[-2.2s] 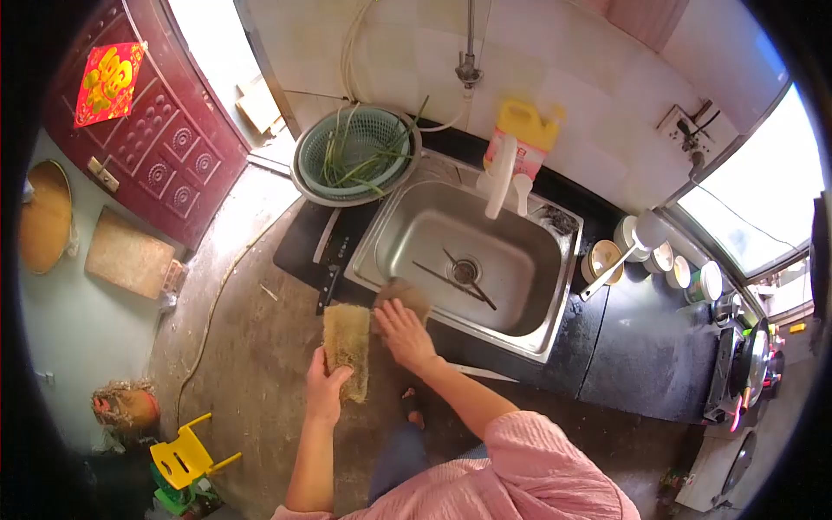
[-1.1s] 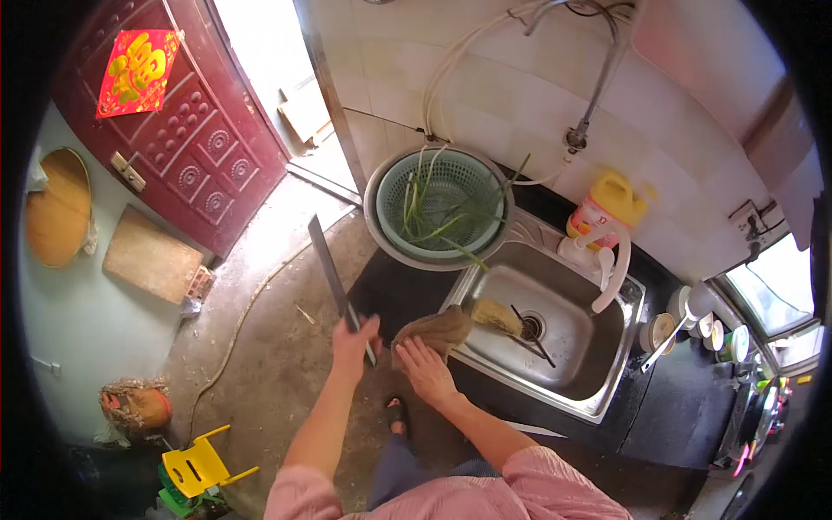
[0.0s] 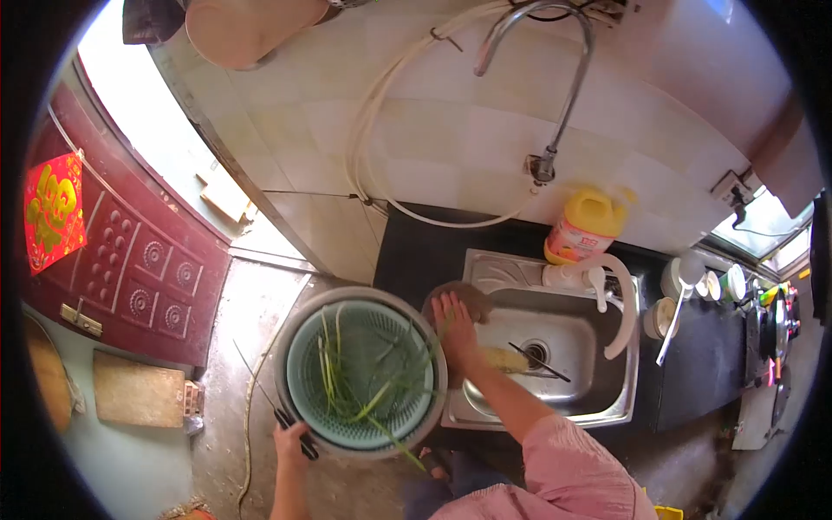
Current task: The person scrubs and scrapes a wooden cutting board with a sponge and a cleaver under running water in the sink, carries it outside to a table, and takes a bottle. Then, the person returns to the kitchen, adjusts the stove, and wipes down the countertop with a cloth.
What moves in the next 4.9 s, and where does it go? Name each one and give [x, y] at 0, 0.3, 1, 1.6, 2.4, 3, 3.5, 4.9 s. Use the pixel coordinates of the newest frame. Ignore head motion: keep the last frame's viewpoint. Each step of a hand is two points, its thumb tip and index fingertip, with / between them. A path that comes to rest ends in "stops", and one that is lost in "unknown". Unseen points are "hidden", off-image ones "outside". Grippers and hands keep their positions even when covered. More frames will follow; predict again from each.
brown wiping cloth: [458, 307] [427, 257] [467, 316] [448, 363] [626, 449] [661, 387] [684, 331] [731, 330]
black-handled cleaver: [276, 409] [279, 428] [290, 355] [318, 320] [399, 409] [426, 419] stops
metal basin with green colander of scallions: [361, 372] [360, 386] [378, 307] [401, 280] stops
left hand: [305, 425]/[300, 411] [314, 448]/[307, 433] [321, 364]/[315, 356] [355, 330]/[349, 326] [410, 446]/[389, 434] [621, 385]/[612, 371] [652, 325]/[650, 323] [715, 360]/[714, 352]
right hand: [431, 328]/[439, 298] [396, 265]/[404, 238] [442, 323]/[446, 298] [437, 359]/[434, 347] [644, 436]/[645, 430] [648, 401]/[653, 389] [678, 325]/[681, 316] [729, 318]/[731, 312]

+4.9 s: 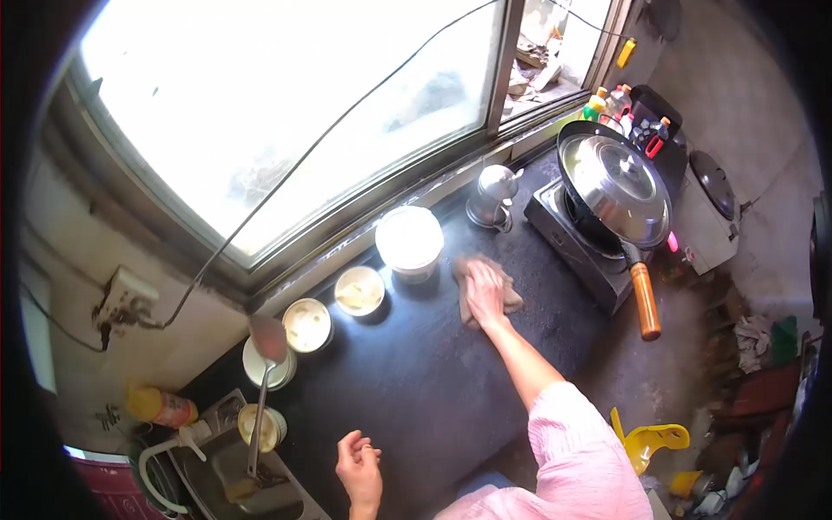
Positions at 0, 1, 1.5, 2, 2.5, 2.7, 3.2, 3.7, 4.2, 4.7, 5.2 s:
brown wiping cloth: [485, 289] [571, 342] [406, 444] [567, 362] [642, 297] [618, 284] [673, 259] [704, 230] [666, 161] [640, 140] [635, 184]
pink plastic water ladle: [672, 242] [672, 242] [672, 242] [672, 242] [672, 242] [672, 242] [672, 242] [672, 185] [654, 188] [658, 192] [680, 212]
left hand: [365, 448]/[359, 434] [431, 454]/[428, 444] outside outside [581, 449]/[576, 443] [619, 409]/[614, 403] [653, 341]/[648, 337] [681, 241]/[662, 233] [670, 232]/[668, 237] [682, 237]/[681, 240] [699, 259]/[698, 262]
right hand: [460, 280]/[462, 264] [559, 340]/[562, 325] [403, 469]/[381, 460] [541, 384]/[546, 349] [643, 297]/[644, 281] [615, 301]/[609, 291] [667, 265]/[660, 254] [709, 225]/[705, 222] [663, 160]/[660, 155] [641, 145]/[636, 138] [635, 184]/[628, 178]

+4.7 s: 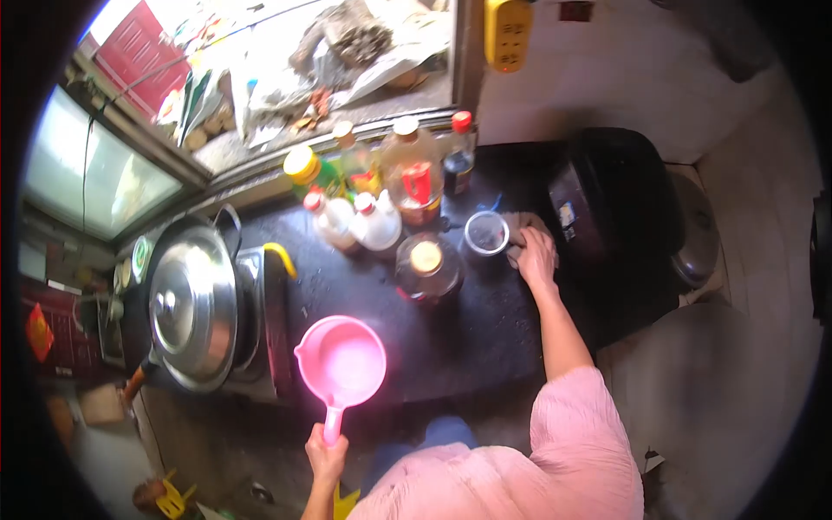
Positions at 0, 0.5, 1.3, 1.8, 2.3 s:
brown wiping cloth: [529, 239] [347, 318] [297, 276] [366, 288] [312, 386]
pink plastic water ladle: [341, 361] [322, 414] [271, 448] [267, 456] [261, 492]
left hand: [340, 439]/[332, 438] [334, 479]/[326, 478] [317, 500]/[311, 501] [312, 508]/[307, 508] outside
right hand: [522, 250]/[524, 232] [349, 318]/[332, 303] [308, 294]/[294, 285] [359, 307]/[350, 288] [317, 402]/[303, 396]

